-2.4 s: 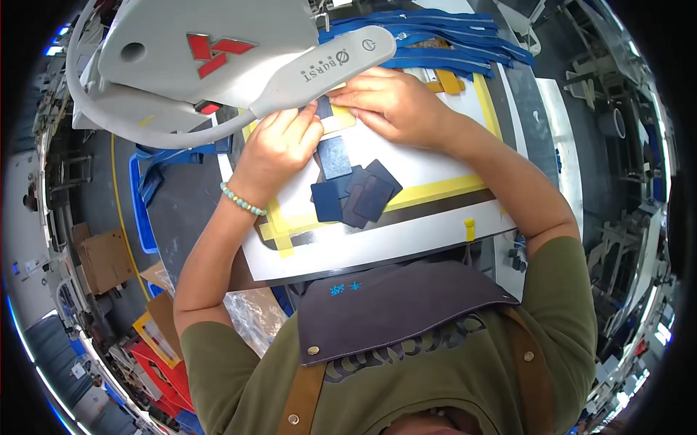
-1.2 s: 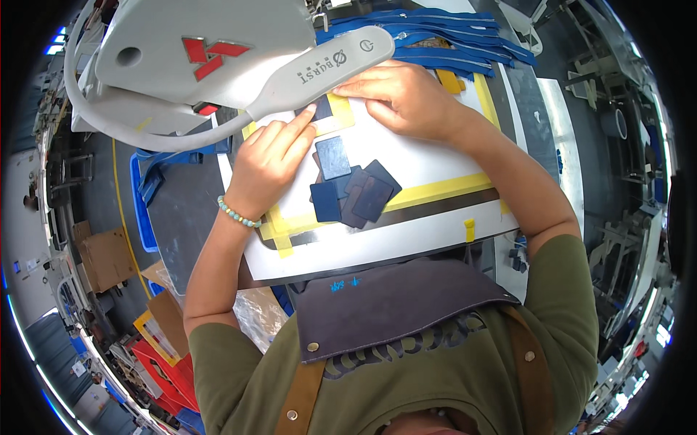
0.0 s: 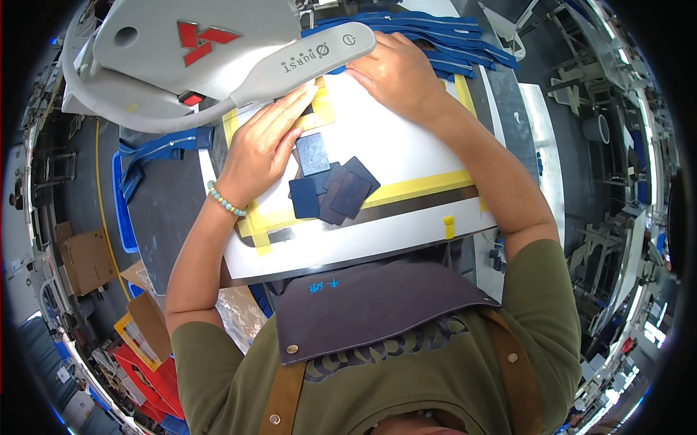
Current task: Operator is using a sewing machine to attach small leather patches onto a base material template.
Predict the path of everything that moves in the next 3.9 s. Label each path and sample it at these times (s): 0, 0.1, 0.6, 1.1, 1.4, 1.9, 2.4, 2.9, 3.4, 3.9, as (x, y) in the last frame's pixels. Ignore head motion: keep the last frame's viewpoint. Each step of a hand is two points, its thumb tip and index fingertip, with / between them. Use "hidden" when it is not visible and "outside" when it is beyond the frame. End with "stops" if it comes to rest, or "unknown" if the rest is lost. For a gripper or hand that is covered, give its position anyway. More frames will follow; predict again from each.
dark navy leather patch: (304, 108) (304, 107) (300, 106) hidden hidden hidden hidden (289, 108) (297, 107) (303, 106)
blue zipper strip: (419, 60) (424, 59) (402, 63) (372, 87) (373, 88) (373, 87) (382, 87) (388, 84) stops
left hand: (297, 130)/(313, 93) (297, 129)/(312, 91) (298, 130)/(305, 85) (292, 123)/(302, 91) (300, 131)/(300, 113) (304, 135)/(301, 114) (305, 135)/(298, 116) (276, 142)/(276, 115) (295, 151)/(297, 114) (295, 140)/(303, 114)
right hand: (351, 72)/(354, 68) (350, 72)/(353, 70) (413, 40)/(420, 52) (356, 73)/(361, 69) (361, 76)/(368, 74) (427, 67)/(427, 47) (352, 106)/(336, 90) (332, 142)/(310, 112) (329, 149)/(314, 114) (338, 122)/(321, 109)

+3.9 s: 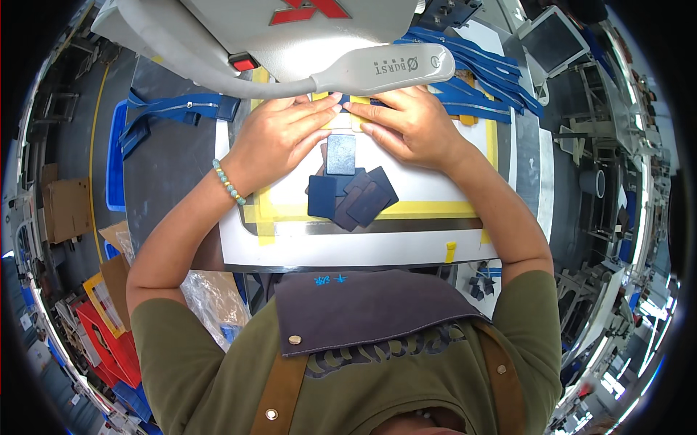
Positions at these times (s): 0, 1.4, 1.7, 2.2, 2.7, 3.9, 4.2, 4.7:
left hand: (321, 135)/(337, 110) (308, 132)/(329, 117) (309, 136)/(322, 116) (306, 135)/(325, 118) (312, 132)/(333, 111) (314, 130)/(338, 110) (315, 133)/(335, 115) (310, 131)/(327, 110)
right hand: (369, 128)/(356, 111) (363, 141)/(347, 112) (361, 138)/(341, 113) (360, 131)/(346, 114) (378, 129)/(362, 109) (369, 133)/(355, 113) (391, 125)/(371, 110) (386, 121)/(361, 100)

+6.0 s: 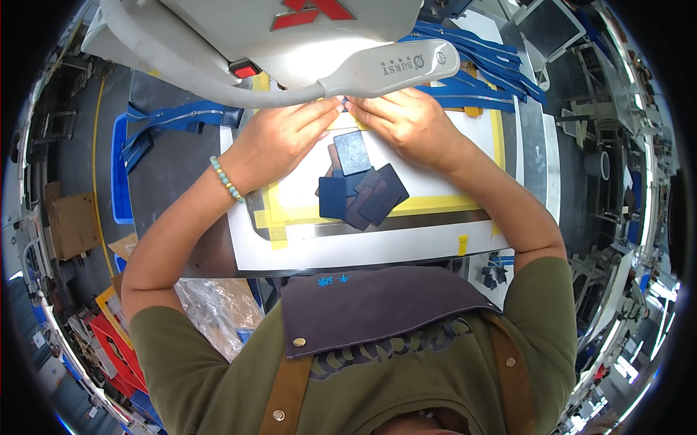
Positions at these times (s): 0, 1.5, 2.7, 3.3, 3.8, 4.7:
dark navy leather patch: (344, 103) hidden hidden hidden (344, 106) (231, 85)
blue zipper strip: (441, 97) (443, 95) (457, 91) (461, 83) (379, 129) (172, 112)
left hand: (318, 132)/(338, 112) (309, 131)/(338, 114) (305, 123)/(323, 103) (297, 127)/(310, 97) (319, 144)/(321, 109) (106, 134)/(103, 128)
right hand: (372, 120)/(359, 109) (396, 134)/(373, 114) (396, 123)/(373, 107) (395, 102)/(386, 84) (376, 152)/(377, 133) (448, 415)/outside

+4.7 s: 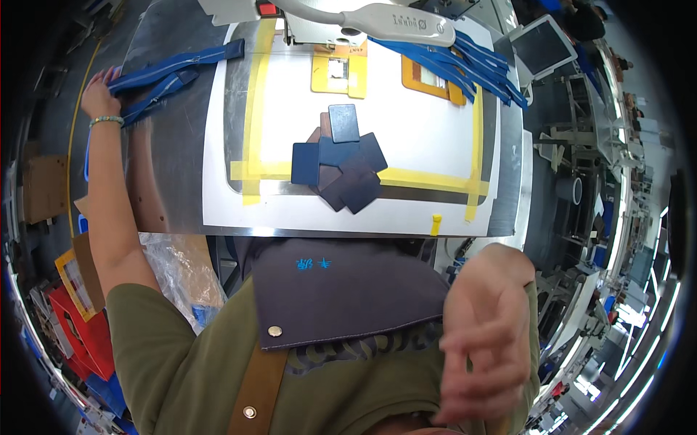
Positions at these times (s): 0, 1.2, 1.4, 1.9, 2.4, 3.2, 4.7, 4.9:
dark navy leather patch: (234, 49) (249, 44) stops
blue zipper strip: (170, 66) (187, 49) stops
glossy navy leather patch: (343, 123) (399, 88) (388, 88) (312, 103) (304, 74) (342, 70) (344, 75) (342, 76)
left hand: (103, 73)/(102, 68) (383, 174)/(386, 158) (352, 117)/(339, 104) (313, 105)/(318, 102) (289, 79)/(295, 64) (319, 88)/(341, 75) (322, 89)/(336, 79) (321, 91)/(333, 82)
right hand: (437, 382)/(442, 407) (418, 89)/(408, 79) (403, 95)/(397, 78) (368, 129)/(369, 115) (388, 67)/(377, 50) (376, 91)/(368, 82) (369, 97)/(355, 80) (371, 97)/(355, 80)

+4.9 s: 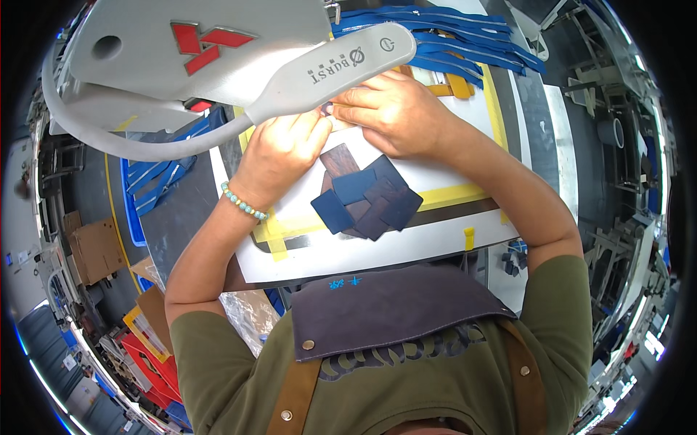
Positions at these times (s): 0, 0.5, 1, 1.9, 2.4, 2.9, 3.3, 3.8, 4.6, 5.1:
glossy navy leather patch: (326, 109) (306, 105) (306, 105) (305, 107) (311, 109) (300, 116) (316, 111) (324, 109) (316, 104) (318, 105)
left hand: (310, 133)/(317, 120) (308, 165)/(321, 145) unknown
right hand: (362, 123)/(339, 111) (359, 118)/(338, 110) (362, 108)/(336, 104) (350, 128)/(318, 114) (347, 127)/(326, 113) (345, 130)/(326, 115) (351, 123)/(331, 107) (350, 125)/(334, 119) (371, 67)/(352, 37) (392, 37)/(381, 2)

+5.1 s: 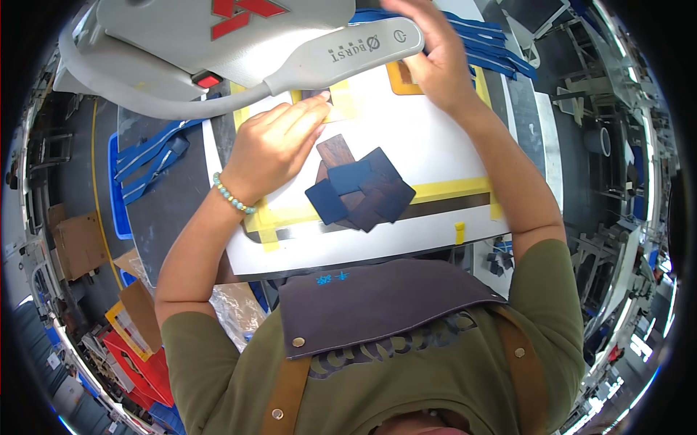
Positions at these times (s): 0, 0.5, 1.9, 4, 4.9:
blue zipper strip: hidden (448, 50) (414, 83) (411, 87) (406, 86)
right hand: (394, 35)/(386, 2) (404, 46)/(399, 32) (353, 77)/(344, 66) (379, 86)/(373, 79) (377, 90)/(374, 84)

